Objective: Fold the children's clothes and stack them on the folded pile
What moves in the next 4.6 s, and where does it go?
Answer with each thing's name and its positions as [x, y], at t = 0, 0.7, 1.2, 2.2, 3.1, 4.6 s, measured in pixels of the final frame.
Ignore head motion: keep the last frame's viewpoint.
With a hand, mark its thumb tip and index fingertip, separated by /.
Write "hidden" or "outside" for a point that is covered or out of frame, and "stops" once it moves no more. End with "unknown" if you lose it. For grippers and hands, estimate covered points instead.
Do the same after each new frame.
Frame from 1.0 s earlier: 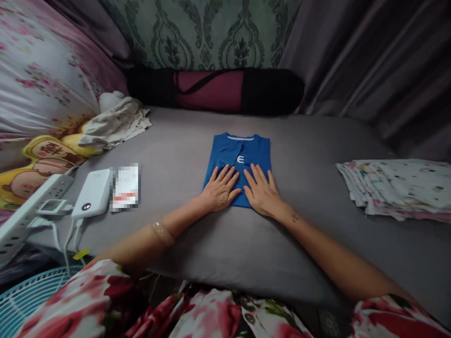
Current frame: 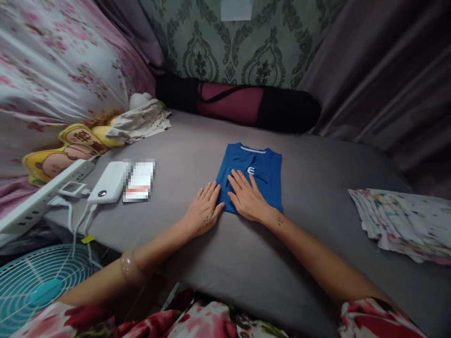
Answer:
blue children's shirt: [251, 179] [251, 179] [251, 179] [251, 179] [251, 181] [254, 197]
left hand: [224, 204]/[220, 187] [217, 204]/[215, 183] [216, 205]/[220, 185] [215, 207]/[225, 197] [224, 207]/[227, 206] [207, 215]/[225, 210]
right hand: [230, 194]/[229, 178] [216, 193]/[213, 181] [221, 171]/[228, 162] [244, 160]/[249, 152] [267, 229]/[264, 205] [303, 244]/[277, 226]

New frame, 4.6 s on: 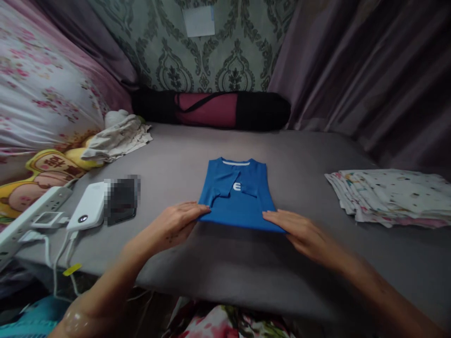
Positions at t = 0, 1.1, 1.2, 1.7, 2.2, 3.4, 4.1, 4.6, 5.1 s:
blue children's shirt: [237, 194] [238, 181] stops
left hand: [195, 219]/[213, 211] [214, 166]/[212, 168] [212, 166]/[209, 167] [234, 176]/[231, 166] [230, 175]/[224, 164] [148, 203]/[135, 196] [169, 191]/[162, 186] [226, 175]/[229, 166] [228, 174]/[219, 164]
right hand: [289, 230]/[262, 218] [263, 169]/[266, 172] [264, 169]/[267, 172] [235, 179]/[232, 167] [242, 176]/[246, 165] [224, 185]/[229, 170] [227, 180]/[231, 167] [231, 178]/[233, 166] [241, 175]/[246, 165]

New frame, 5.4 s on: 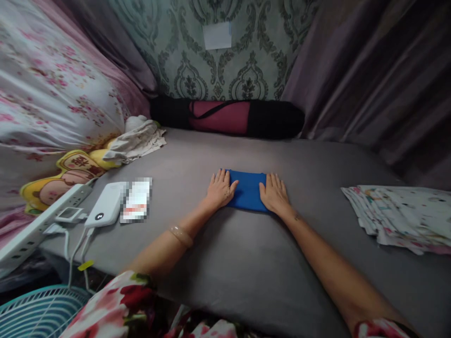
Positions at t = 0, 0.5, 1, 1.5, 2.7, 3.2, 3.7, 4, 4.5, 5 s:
left hand: [236, 182]/[227, 173] [254, 191]/[242, 177] [229, 173]/[227, 171] [229, 176]/[226, 174] [216, 201]/[228, 200] [245, 193]/[243, 180] [244, 186]/[244, 177] [245, 188]/[244, 178] [243, 189]/[237, 176] [232, 186]/[228, 176]
right hand: [261, 184]/[268, 175] [261, 185]/[268, 176] [266, 178]/[265, 176] [268, 182]/[267, 181] [283, 211]/[271, 215] [248, 195]/[246, 180] [249, 190]/[247, 177] [247, 191]/[245, 179] [258, 189]/[260, 178] [259, 190]/[263, 179]

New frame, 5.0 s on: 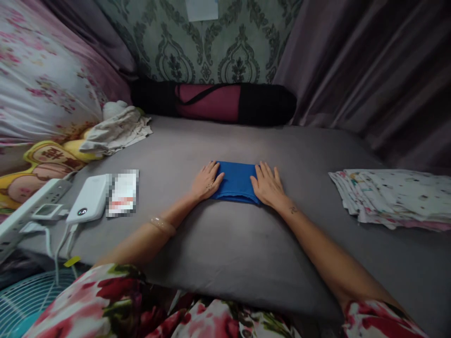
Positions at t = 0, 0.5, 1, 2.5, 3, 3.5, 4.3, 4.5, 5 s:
blue children's shirt: [237, 182] [237, 182] [237, 182] [239, 184] [364, 177] outside [420, 192] [404, 190] [406, 186]
left hand: [224, 174]/[219, 164] [217, 171]/[217, 163] [214, 171]/[214, 163] unknown
right hand: [251, 177]/[255, 165] [226, 183]/[229, 169] [219, 185]/[218, 173] [265, 176]/[275, 180] [410, 176]/[411, 177] unknown

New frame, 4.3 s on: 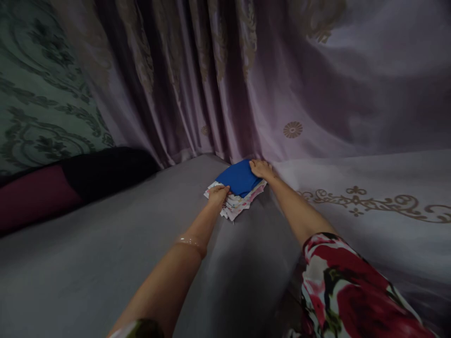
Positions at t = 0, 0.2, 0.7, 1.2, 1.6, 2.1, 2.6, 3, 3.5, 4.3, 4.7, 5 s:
white patterned long-sleeve children's shirt: hidden hidden hidden hidden hidden hidden hidden hidden outside [102, 269] [141, 289] [129, 299]
left hand: [230, 186]/[230, 190] [226, 189]/[227, 190] [146, 254]/[150, 252] [81, 302]/[70, 289] outside unknown
right hand: [250, 162]/[250, 163] [250, 165]/[250, 164] [234, 174]/[234, 169] [156, 225]/[153, 216] [105, 260]/[113, 242] [106, 260]/[113, 242] [107, 259]/[113, 242] [108, 258]/[113, 242] [55, 271]/[43, 268] [85, 244]/[82, 244] [133, 275]/[118, 269] [94, 290]/[94, 285]

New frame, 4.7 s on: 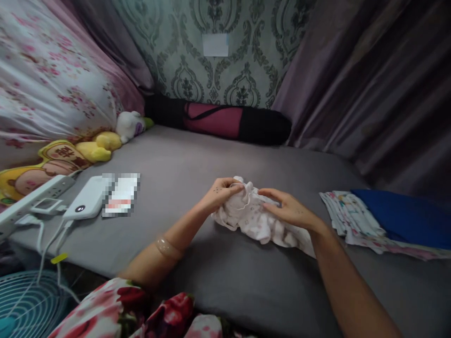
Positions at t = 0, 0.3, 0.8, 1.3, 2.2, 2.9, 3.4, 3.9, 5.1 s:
white patterned long-sleeve children's shirt: [257, 216] [252, 215] [268, 204] [246, 213] [244, 210] [253, 118] [256, 145] [256, 172] [254, 161]
left hand: [245, 187]/[244, 191] [234, 181]/[234, 183] [231, 197]/[230, 198] [222, 188]/[219, 189] [233, 178]/[226, 185] [223, 75]/[209, 89] unknown
right hand: [265, 205]/[256, 194] [250, 194]/[246, 191] [281, 178]/[277, 176] [278, 197]/[272, 191] [273, 194]/[274, 197] [310, 97]/[309, 110] [307, 126]/[303, 136] [310, 128]/[309, 137] [368, 119]/[352, 115]

